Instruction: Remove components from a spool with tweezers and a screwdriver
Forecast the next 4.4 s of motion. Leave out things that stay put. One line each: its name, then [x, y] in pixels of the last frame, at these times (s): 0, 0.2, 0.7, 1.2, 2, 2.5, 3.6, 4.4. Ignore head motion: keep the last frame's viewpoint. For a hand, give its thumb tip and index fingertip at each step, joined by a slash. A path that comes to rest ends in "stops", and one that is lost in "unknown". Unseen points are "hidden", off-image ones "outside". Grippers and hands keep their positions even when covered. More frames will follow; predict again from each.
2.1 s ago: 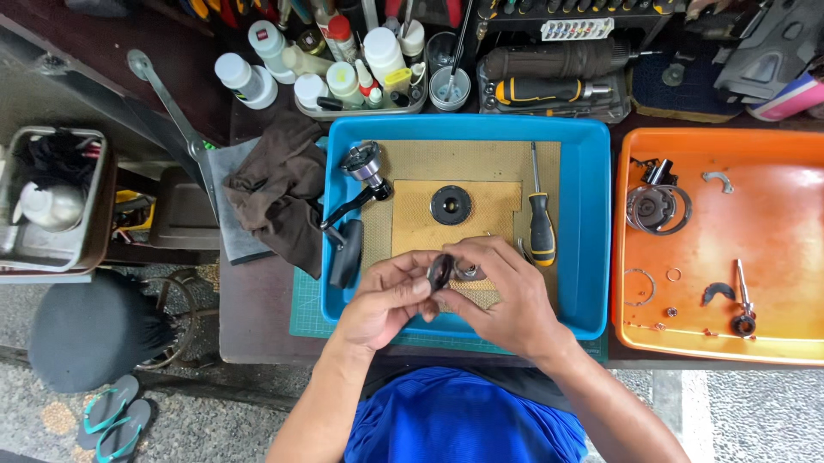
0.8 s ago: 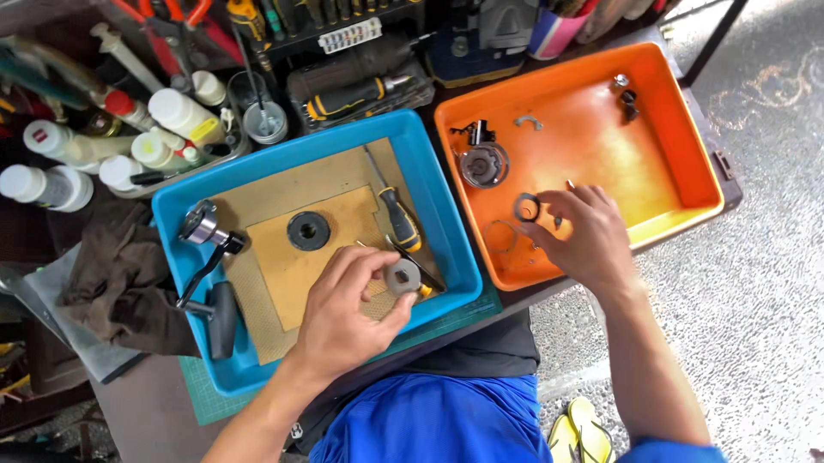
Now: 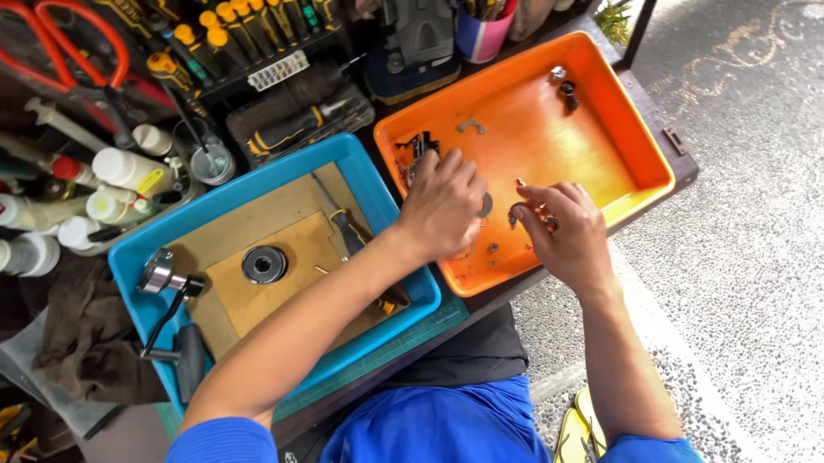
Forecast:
silver flat washer: [483, 205] [482, 199] [480, 186] stops
round silver spool hub: [318, 308] [318, 308] [318, 308] [318, 308] [288, 320] [281, 321] [326, 301] [306, 299]
left hand: [471, 218]/[473, 193] [468, 206]/[481, 180] [461, 186]/[477, 170] [296, 263]/[297, 248] [284, 331]/[276, 315] [270, 333]/[264, 316] [306, 311]/[308, 297] [283, 309]/[284, 296]
right hand: [514, 208]/[519, 190] [511, 220]/[511, 213] [495, 227]/[494, 223] [377, 264]/[368, 264] [287, 328]/[271, 317] [275, 328]/[273, 322] [393, 262]/[387, 269] [431, 208]/[429, 210]

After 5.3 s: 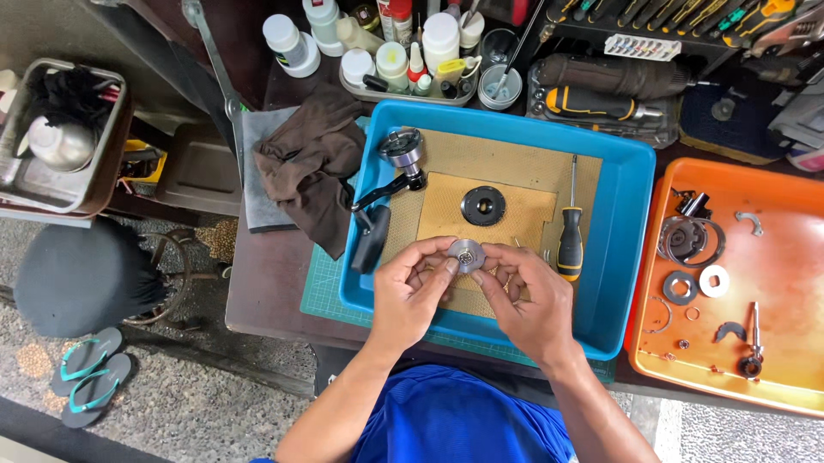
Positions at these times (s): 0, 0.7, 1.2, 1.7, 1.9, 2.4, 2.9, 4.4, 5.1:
round silver spool hub: [466, 256] [482, 267] [474, 272] [476, 269] [487, 267] [482, 264] [487, 272] [468, 260] [474, 269]
metal tweezers: hidden hidden hidden hidden hidden hidden [552, 284] [503, 280] [514, 278]
left hand: [456, 268]/[454, 244] [460, 271]/[468, 249] [463, 280]/[466, 258] [459, 273]/[470, 256] [436, 264]/[454, 244] [441, 266]/[465, 244] [488, 294]/[486, 252] [458, 263]/[485, 244] [474, 278]/[490, 253]
right hand: [478, 271]/[485, 249] [505, 265]/[492, 271] [498, 270]/[489, 284] [473, 284]/[483, 248] [477, 281]/[492, 241] [478, 281]/[485, 246] [542, 302]/[557, 290] [506, 280]/[497, 271] [509, 275]/[498, 281]

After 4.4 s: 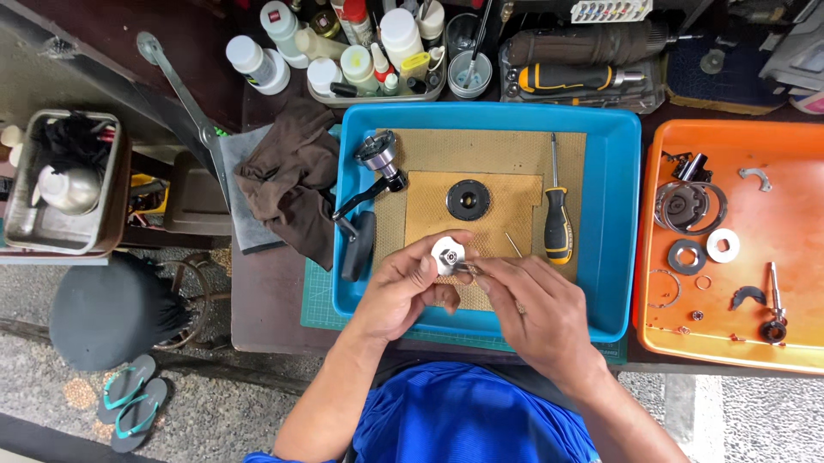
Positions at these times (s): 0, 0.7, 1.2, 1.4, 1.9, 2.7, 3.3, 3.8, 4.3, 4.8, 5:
round silver spool hub: [448, 255] [456, 263] [454, 247] [458, 249] [462, 257] [462, 257] [464, 251] [466, 254] [455, 243] [464, 255] [464, 262]
metal tweezers: [482, 271] [490, 268] [497, 265] [489, 263] hidden hidden [488, 265] [487, 266] [504, 264] [482, 263] [477, 271]
left hand: [437, 260]/[466, 236] [456, 272]/[471, 245] [448, 249]/[467, 228] [453, 256]/[468, 232] [457, 264]/[472, 247] [468, 269]/[482, 241] [465, 264]/[475, 231] [471, 268]/[478, 231] [461, 260]/[468, 221] [466, 270]/[475, 234] [462, 275]/[473, 247]
right hand: [483, 272]/[472, 264] [486, 266]/[477, 273] [495, 257]/[487, 260] [496, 257]/[486, 262] [492, 273]/[487, 266] [499, 269]/[491, 279] [497, 266]/[486, 262] [495, 265]/[485, 265] [507, 260]/[496, 258] [494, 260]/[484, 264] [488, 273]/[482, 271]

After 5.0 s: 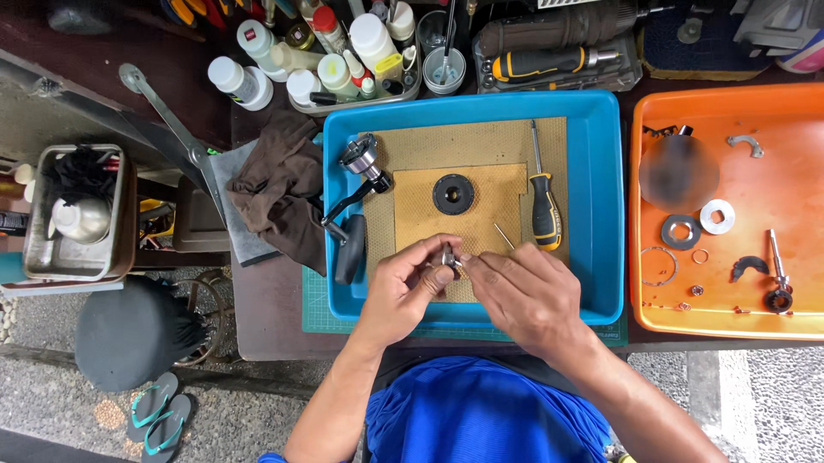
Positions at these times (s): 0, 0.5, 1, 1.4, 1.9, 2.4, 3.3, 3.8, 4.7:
round silver spool hub: [448, 257] [439, 252] [428, 246] [431, 245] stops
metal tweezers: [461, 265] [492, 259] [495, 273] [501, 277] stops
small black and yellow screwdriver: [505, 238] [505, 238] [505, 238] [528, 266] [466, 268] [458, 261] [453, 259] [442, 254] hidden
left hand: [448, 271]/[456, 242] [447, 270]/[451, 234] [437, 255]/[433, 223] [443, 259]/[433, 228] [444, 261]/[437, 226] [441, 259]/[438, 227] [444, 258]/[439, 228] [440, 260]/[439, 230] [437, 250]/[438, 224]
right hand: [469, 266]/[462, 265] [489, 258]/[480, 257] [507, 265]/[520, 263] [541, 268]/[541, 262] [473, 271]/[468, 259] [469, 272]/[456, 270] [473, 272]/[459, 264] [464, 271]/[450, 262] [460, 266]/[447, 254]

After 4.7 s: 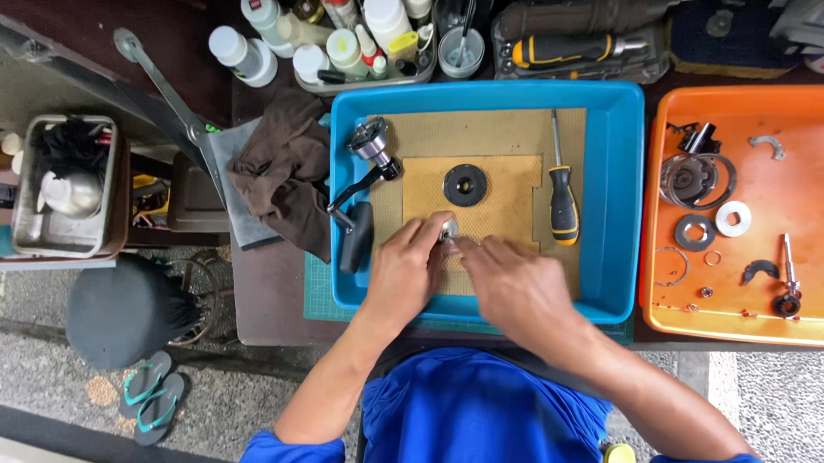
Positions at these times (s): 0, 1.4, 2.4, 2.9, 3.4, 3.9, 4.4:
round silver spool hub: [447, 231] [420, 221] [421, 225] [454, 227] [451, 225] [435, 224] [431, 232]
left hand: [450, 240]/[452, 214] [426, 241]/[419, 200] [431, 246]/[418, 204] [462, 237]/[455, 201] [459, 238]/[450, 203] [445, 237]/[432, 206] [425, 239]/[439, 218]
right hand: [474, 258]/[460, 246] [545, 251]/[550, 258] [794, 257]/[789, 242] [776, 251]/[786, 233] [689, 236]/[692, 226] [496, 258]/[491, 250] [484, 256]/[481, 236]

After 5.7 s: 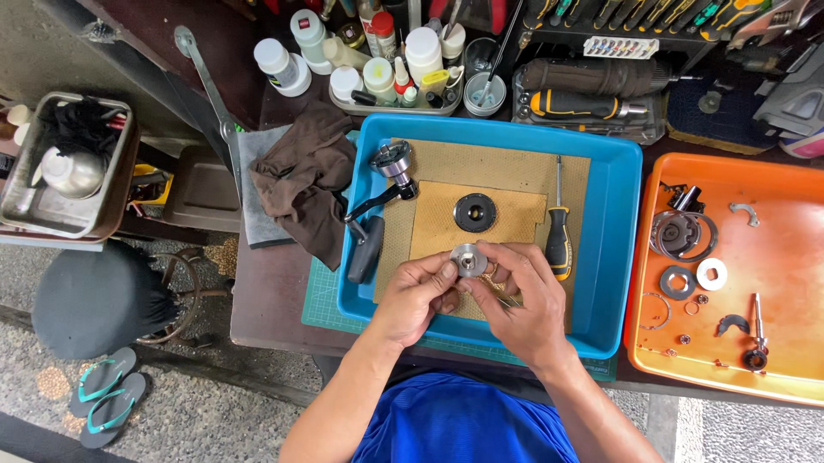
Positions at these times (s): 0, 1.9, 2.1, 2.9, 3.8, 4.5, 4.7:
round silver spool hub: [469, 261] hidden hidden [685, 299] [734, 303] [718, 305] [718, 305]
black reel spool: [474, 212] [474, 212] [474, 212] [474, 212] [474, 212] [456, 221] [440, 216]
metal tweezers: [505, 298] [505, 298] [505, 298] [505, 298] [505, 298] [549, 234] [548, 236]
small black and yellow screwdriver: [521, 281] [521, 281] [521, 281] [521, 281] [521, 281] [565, 233] [564, 231]
large black and yellow screwdriver: [558, 240] [558, 240] [558, 240] [558, 240] [558, 240] [579, 226] [579, 228]
left hand: [457, 268]/[471, 257] [552, 188]/[548, 199] [556, 199]/[557, 198] [496, 264]/[498, 235] [479, 255]/[472, 192] [461, 228]/[448, 200] [419, 203]/[465, 208]

